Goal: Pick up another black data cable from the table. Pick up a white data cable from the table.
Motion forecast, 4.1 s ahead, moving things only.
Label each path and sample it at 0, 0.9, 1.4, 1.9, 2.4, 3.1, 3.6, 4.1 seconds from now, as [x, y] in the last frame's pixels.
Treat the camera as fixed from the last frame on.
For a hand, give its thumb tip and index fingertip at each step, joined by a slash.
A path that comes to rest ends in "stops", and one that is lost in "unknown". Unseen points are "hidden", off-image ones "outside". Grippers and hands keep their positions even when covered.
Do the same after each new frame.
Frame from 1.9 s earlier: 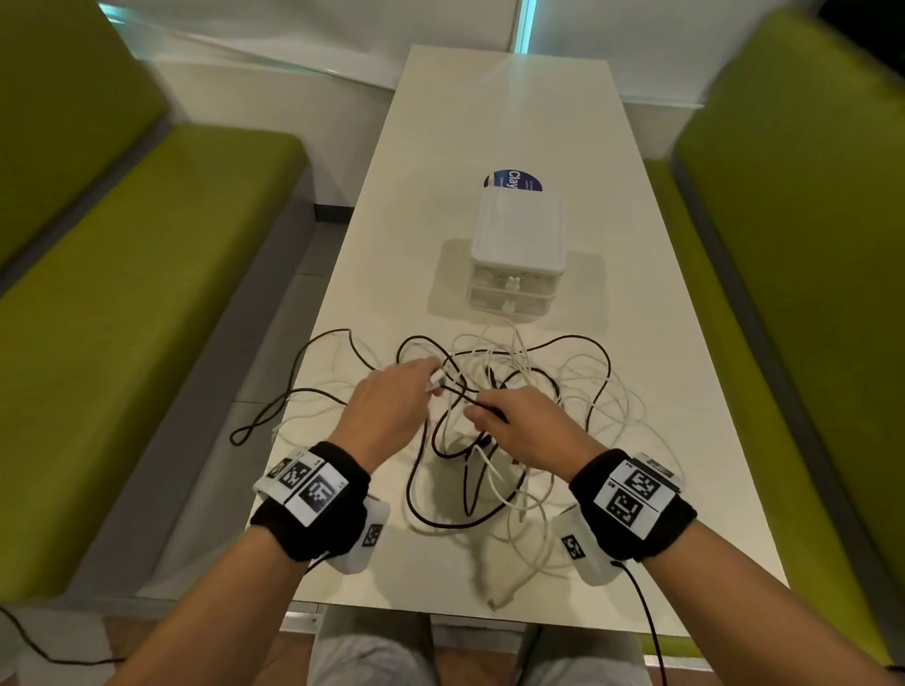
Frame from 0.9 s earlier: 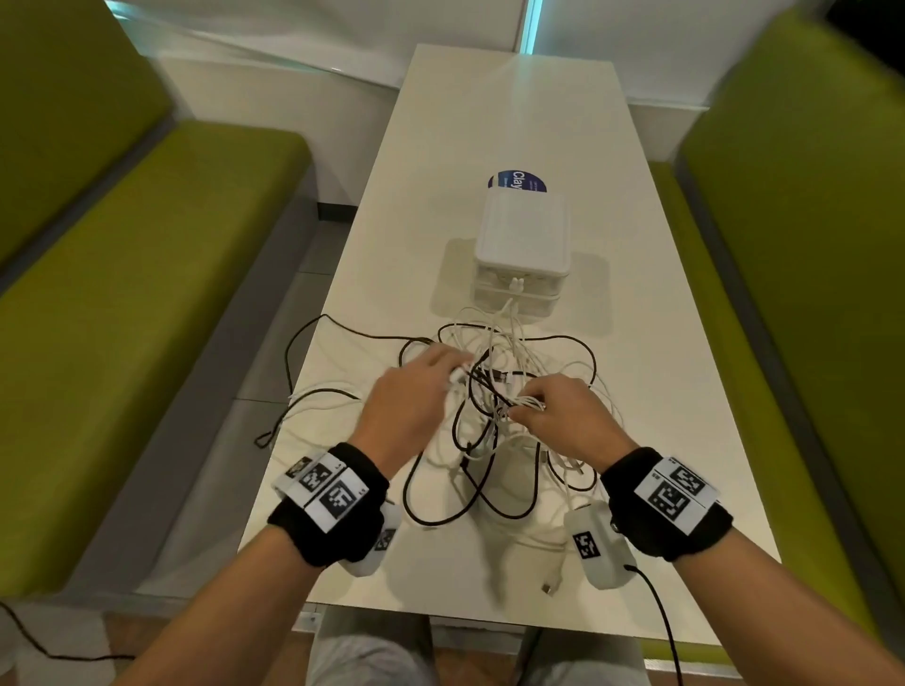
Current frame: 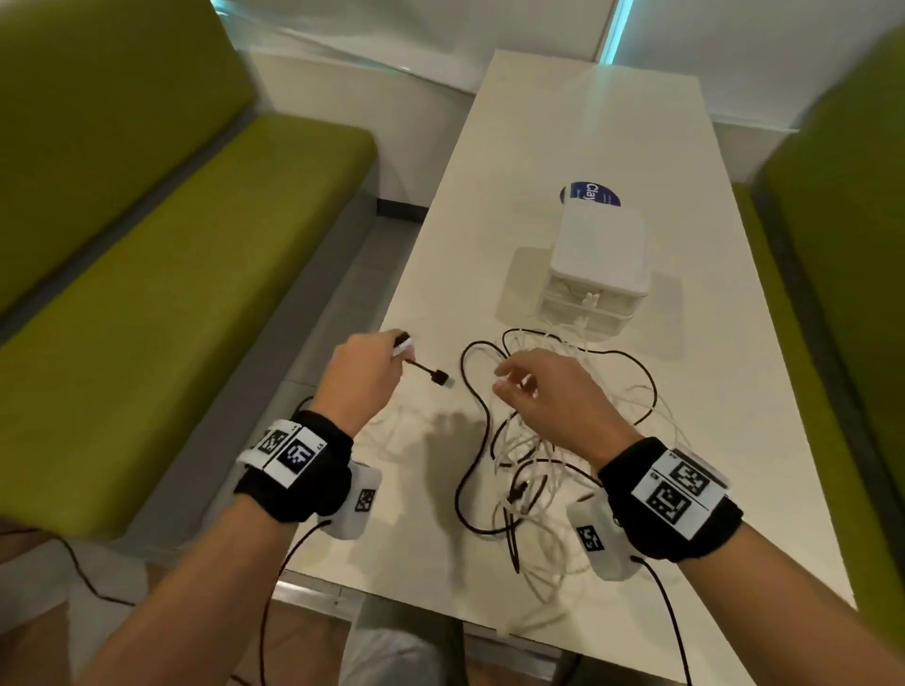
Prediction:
bunch of black and white data cables: [404, 347] [407, 394] [446, 432] [471, 393] [505, 387] [461, 340] [429, 321] [511, 378]
tangle of black and white cables: [544, 438] [544, 438] [544, 438] [544, 438] [544, 438] [574, 413] [560, 411] [563, 411]
white data cable: [534, 620] [534, 620] [457, 583] [505, 438] [533, 427] [498, 413] [503, 409] [535, 401]
left hand: [397, 354]/[404, 366] [406, 400]/[428, 406] [457, 427]/[466, 449] [496, 377]/[486, 437] [545, 377]/[534, 435] [482, 314]/[534, 366] [454, 298]/[504, 350] [536, 367]/[550, 420]
right hand: [494, 381]/[493, 374] [464, 414]/[460, 422] [470, 625]/[475, 596] [508, 405]/[502, 424] [522, 424]/[513, 425] [483, 444]/[483, 429] [528, 425]/[525, 416] [539, 414]/[548, 421]

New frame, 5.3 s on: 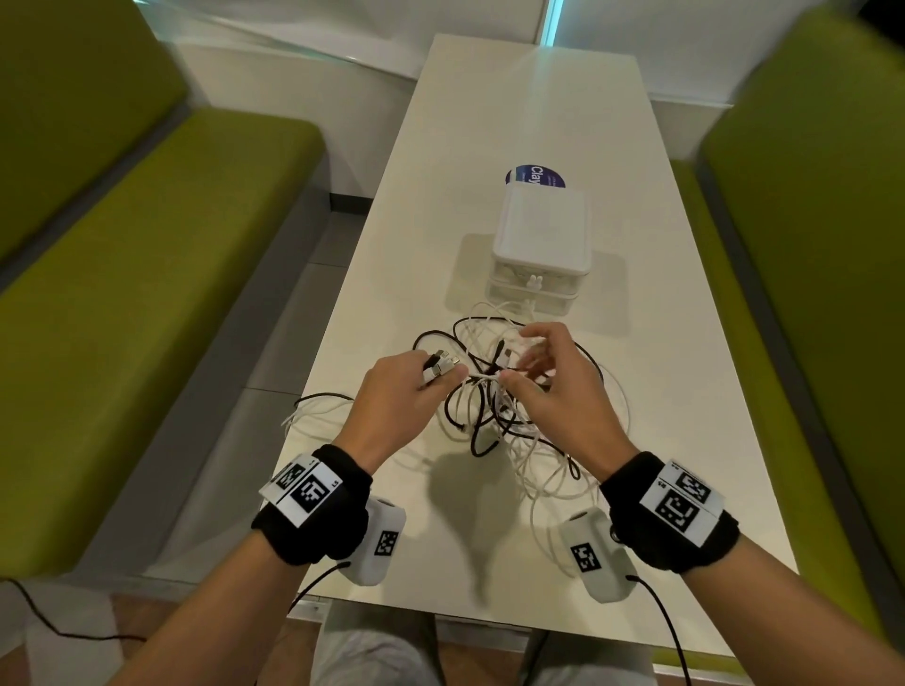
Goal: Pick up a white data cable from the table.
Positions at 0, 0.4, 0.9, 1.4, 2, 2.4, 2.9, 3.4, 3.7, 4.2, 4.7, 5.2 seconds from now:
bunch of black and white data cables: [437, 366] [439, 367] [445, 379] [441, 370] [403, 336] [326, 273] [411, 338] [466, 357] [344, 245] [461, 344] [429, 329] [427, 345]
tangle of black and white cables: [509, 399] [509, 399] [510, 402] [512, 395] [510, 396] [498, 393] [510, 401] [514, 415] [507, 412] [513, 419] [515, 424] [520, 432]
white data cable: [481, 376] [485, 381] [492, 388] [463, 376] [449, 355] [417, 303] [458, 318] [477, 367] [433, 288] [417, 295] [466, 365] [380, 301]
left hand: [462, 363]/[423, 393] [466, 367]/[422, 395] [474, 378]/[433, 400] [471, 367]/[433, 394] [432, 329]/[404, 370] [360, 257]/[358, 308] [419, 320]/[435, 308] [484, 355]/[462, 378] [364, 228]/[386, 270] [455, 337]/[486, 309] [437, 328]/[450, 347] [426, 338]/[445, 290]
right hand: [505, 369]/[517, 337] [523, 369]/[506, 358] [526, 353]/[515, 372] [481, 390]/[461, 376] [473, 382]/[473, 388] [478, 364]/[486, 377] [481, 369]/[499, 397] [466, 373]/[502, 409] [498, 358]/[517, 392] [495, 370]/[510, 412] [492, 378]/[510, 409] [497, 389]/[513, 416]

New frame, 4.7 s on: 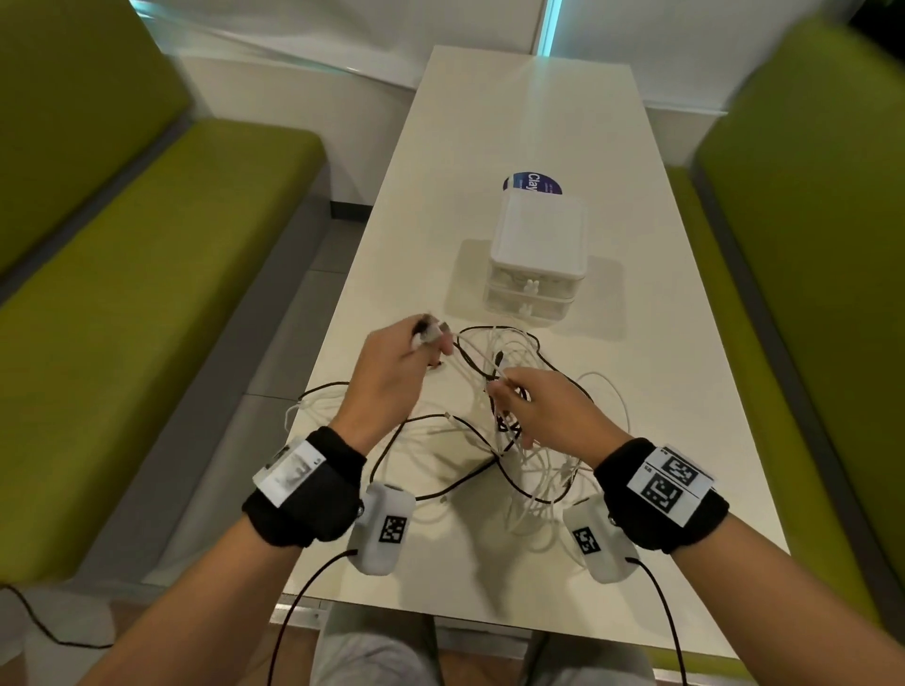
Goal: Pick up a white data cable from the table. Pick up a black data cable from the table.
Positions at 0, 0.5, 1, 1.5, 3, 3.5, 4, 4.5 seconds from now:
bunch of black and white data cables: [427, 332] [425, 349] [487, 408] [356, 297] [399, 343] [306, 330] [155, 301] [163, 303]
tangle of black and white cables: [513, 427] [518, 435] [517, 435] [512, 432] [501, 417] [489, 408] stops
white data cable: [464, 368] [378, 305] [398, 307] [418, 309] [351, 281] [259, 320] [218, 352] [209, 404]
left hand: [434, 332]/[448, 350] [424, 341]/[442, 295] [475, 410]/[504, 389] [373, 278]/[403, 327] [385, 351]/[414, 353] [303, 336]/[316, 355] [165, 295]/[188, 295] [172, 281]/[219, 316]
right hand: [489, 380]/[507, 411] [494, 392]/[511, 419] [490, 415]/[489, 423] [502, 396]/[507, 411] [467, 355]/[465, 361] [457, 387]/[455, 363] [422, 392]/[440, 390] [415, 382]/[417, 388]

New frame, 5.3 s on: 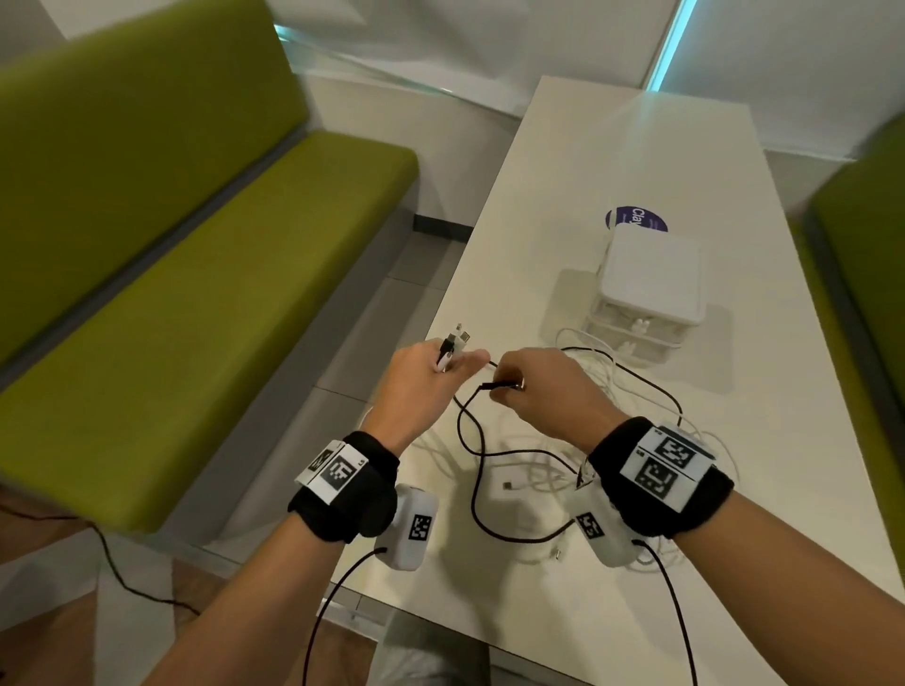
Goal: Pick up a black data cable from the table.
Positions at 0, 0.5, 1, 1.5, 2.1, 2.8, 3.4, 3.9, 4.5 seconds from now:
bunch of black and white data cables: [451, 348] [516, 373] [517, 373] [508, 364] [538, 400] [437, 314] [560, 375] [437, 300] [574, 407]
tangle of black and white cables: [580, 446] [580, 446] [580, 446] [580, 446] [611, 454] [615, 451] [605, 455] [608, 445] [612, 461]
black data cable: [488, 386] [511, 457] [521, 445] [504, 439] [491, 360] [499, 364] [564, 404] [517, 343] [486, 361]
left hand: [494, 348]/[469, 373] [541, 382]/[543, 413] [514, 379]/[510, 422] [534, 358]/[540, 399] [571, 401]/[546, 435] [455, 303]/[457, 310] [553, 381]/[565, 402] [453, 290]/[476, 312] [573, 405]/[573, 410]
right hand: [491, 389]/[496, 387] [529, 378]/[527, 337] [527, 381]/[531, 372] [529, 445]/[537, 458] [548, 417]/[586, 441] [594, 402]/[605, 446] [574, 421]/[589, 453] [606, 403]/[611, 433] [592, 412]/[586, 431]

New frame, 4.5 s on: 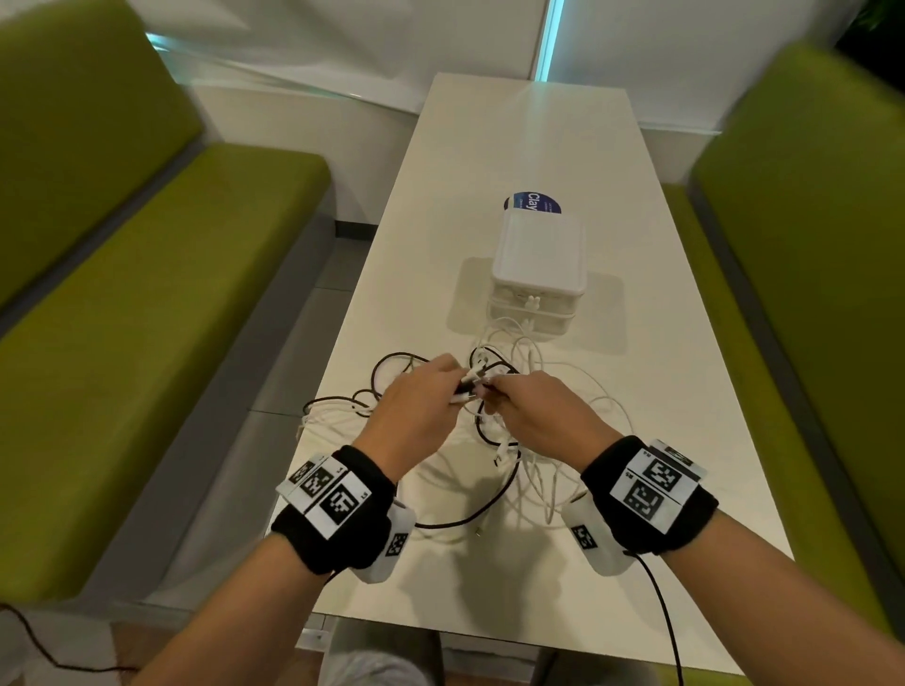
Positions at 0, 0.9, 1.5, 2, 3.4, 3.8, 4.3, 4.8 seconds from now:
bunch of black and white data cables: [468, 386] [391, 319] [487, 394] [439, 340] [391, 344] [319, 358] [196, 346] [280, 349]
tangle of black and white cables: [516, 431] [527, 431] [528, 448] [521, 450] [516, 459] [498, 441] stops
black data cable: [396, 356] [468, 295] [447, 297] [474, 382] [443, 366] [376, 359] [307, 417] [337, 460]
left hand: [466, 385]/[469, 390] [401, 311]/[411, 290] [487, 398]/[491, 402] [460, 338]/[455, 384] [402, 344]/[404, 361] [330, 354]/[319, 379] [190, 359]/[196, 361] [288, 345]/[309, 357]
right hand: [485, 388]/[487, 407] [513, 393]/[512, 416] [490, 411]/[489, 423] [489, 412]/[510, 430] [474, 391]/[483, 414] [417, 395]/[414, 380] [404, 434]/[408, 439] [459, 421]/[439, 432]

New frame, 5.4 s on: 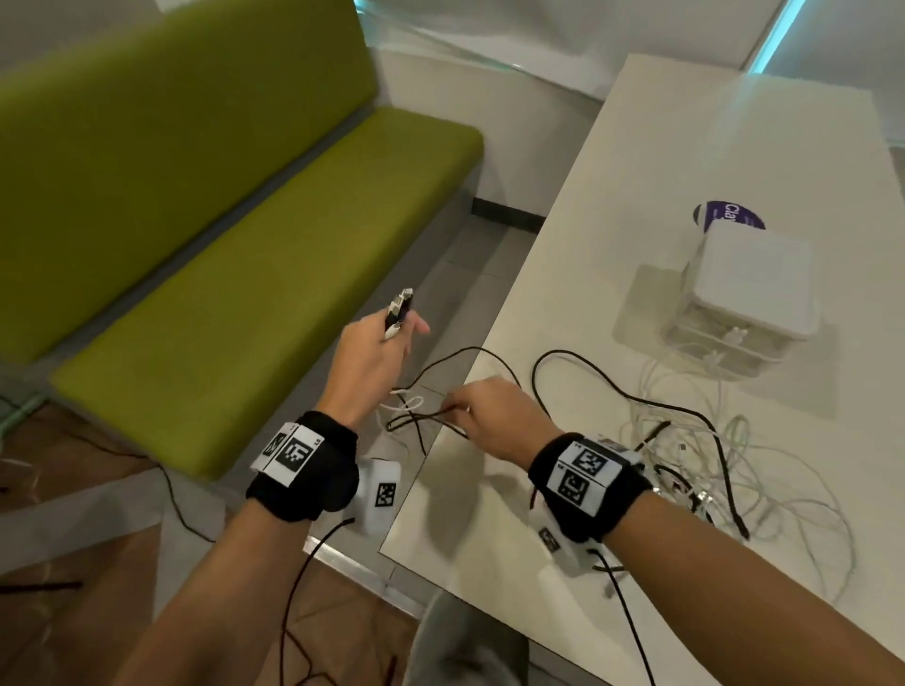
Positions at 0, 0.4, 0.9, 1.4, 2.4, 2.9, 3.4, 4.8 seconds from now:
bunch of black and white data cables: [397, 313] [313, 280] [318, 303] [460, 326] [609, 364] [636, 380] [652, 378] [656, 420]
black data cable: [431, 410] [357, 366] [318, 418] [432, 435] [506, 423] [522, 432] [527, 425] [504, 434]
left hand: [410, 309]/[427, 331] [326, 274]/[345, 294] [331, 298]/[351, 321] [476, 321]/[489, 347] [647, 356]/[639, 401] [686, 374]/[669, 426] [660, 402]/[671, 417] [684, 474]/[661, 474]
right hand: [444, 414]/[439, 417] [383, 346]/[376, 315] [411, 385]/[403, 363] [537, 390]/[530, 400] [659, 391]/[661, 399] [666, 424]/[678, 390] [650, 382]/[647, 327] [649, 418]/[638, 405]

